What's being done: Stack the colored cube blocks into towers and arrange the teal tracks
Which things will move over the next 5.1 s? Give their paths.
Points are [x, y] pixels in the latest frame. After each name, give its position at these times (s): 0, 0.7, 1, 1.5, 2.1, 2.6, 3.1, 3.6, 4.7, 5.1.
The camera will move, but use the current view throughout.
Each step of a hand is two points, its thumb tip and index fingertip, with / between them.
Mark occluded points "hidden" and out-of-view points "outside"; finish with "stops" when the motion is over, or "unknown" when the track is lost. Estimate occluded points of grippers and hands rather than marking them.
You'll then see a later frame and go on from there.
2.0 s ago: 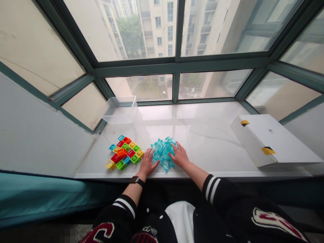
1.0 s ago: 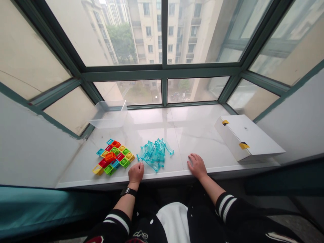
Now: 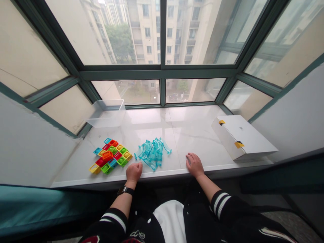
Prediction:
wavy teal track piece: hidden hidden hidden hidden hidden hidden [173, 147] [175, 145] [183, 139] [195, 142]
left hand: [140, 162]/[140, 170] [150, 157]/[146, 147] [152, 159]/[148, 148] [154, 159]/[152, 149] [162, 160]/[160, 149] [148, 161]/[145, 153] [151, 162]/[149, 154] [153, 163]/[151, 154] [151, 162]/[148, 154] [149, 161]/[147, 154]
right hand: [188, 160]/[185, 156] [167, 154]/[167, 145] [158, 156]/[158, 145] [162, 155]/[161, 146] [171, 156]/[170, 147] [179, 151]/[178, 144] [175, 154]/[176, 147] [176, 151]/[177, 146] [187, 149]/[187, 146] [200, 152]/[197, 151]

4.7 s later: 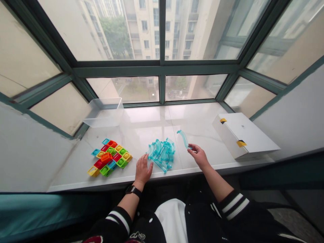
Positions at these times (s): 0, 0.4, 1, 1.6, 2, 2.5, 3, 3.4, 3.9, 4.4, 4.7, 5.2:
wavy teal track piece: [184, 139] [196, 142] [201, 137] stops
left hand: [151, 163]/[149, 155] [150, 162]/[147, 155] [149, 162]/[147, 155] [149, 162]/[147, 155] [149, 162]/[147, 155] [149, 162]/[147, 155] [149, 162]/[147, 155] [149, 162]/[147, 155] [149, 162]/[147, 155] [149, 162]/[147, 155] [150, 161]/[148, 154] [170, 163]/[171, 154]
right hand: [188, 149]/[188, 145] [202, 152]/[198, 150] [202, 143]/[202, 142] [202, 142]/[203, 141] [202, 144]/[203, 142] [202, 144]/[202, 143] [202, 145]/[203, 143] [202, 145]/[202, 143] [199, 142]/[198, 139] [174, 154]/[171, 151] [175, 153]/[173, 152] [175, 150]/[174, 149]

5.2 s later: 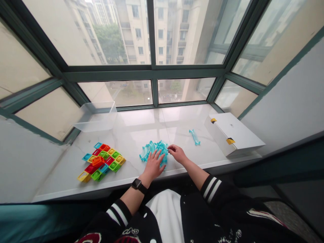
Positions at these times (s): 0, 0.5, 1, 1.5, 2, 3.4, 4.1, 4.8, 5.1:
curved teal track piece: [164, 147] [170, 142] [182, 142] [183, 139] stops
left hand: [164, 164]/[165, 155] [164, 163]/[165, 154] [182, 156]/[181, 148] [188, 147]/[181, 141] [186, 147]/[181, 141] [187, 149]/[181, 142] [136, 159]/[131, 160] [146, 157]/[147, 159] [145, 156]/[145, 158]
right hand: [169, 151]/[168, 149] [175, 148]/[175, 148] [185, 151]/[183, 151] [187, 146]/[184, 145] [188, 148]/[186, 142] [187, 151]/[185, 144] [184, 156]/[181, 152] [168, 165]/[164, 162] [167, 167]/[162, 166]

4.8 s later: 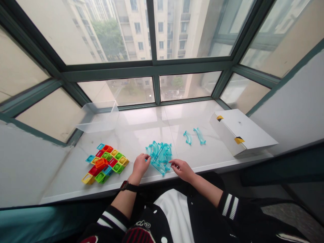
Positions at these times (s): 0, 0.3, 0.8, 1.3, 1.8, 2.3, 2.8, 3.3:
straight teal track piece: [157, 153] [157, 153] [155, 152] [157, 149] [161, 150] [177, 148] [175, 151] [174, 151]
left hand: [150, 157]/[150, 159] [148, 156]/[149, 159] [147, 156]/[148, 160] [150, 154]/[151, 158] [150, 156]/[151, 159] [144, 157]/[146, 160] [154, 158]/[154, 160] [159, 158]/[160, 156]
right hand: [173, 166]/[169, 163] [171, 169]/[167, 167] [171, 169]/[167, 168] [162, 161]/[163, 150] [160, 157]/[162, 155] [180, 155]/[179, 154] [177, 159]/[176, 157] [176, 159]/[175, 156]

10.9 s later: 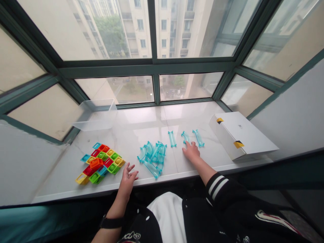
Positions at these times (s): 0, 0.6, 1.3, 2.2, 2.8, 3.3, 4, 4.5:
left hand: [137, 170]/[128, 162] [138, 170]/[131, 163] [137, 171]/[133, 166] [137, 171]/[133, 166] [136, 171]/[133, 167] [136, 172]/[133, 167] stops
right hand: [184, 148]/[186, 142] [186, 155]/[187, 146] [198, 150]/[200, 143] [194, 149]/[195, 142] [195, 149]/[194, 142] [196, 148]/[195, 140] [185, 147]/[183, 142] [185, 147]/[184, 142]

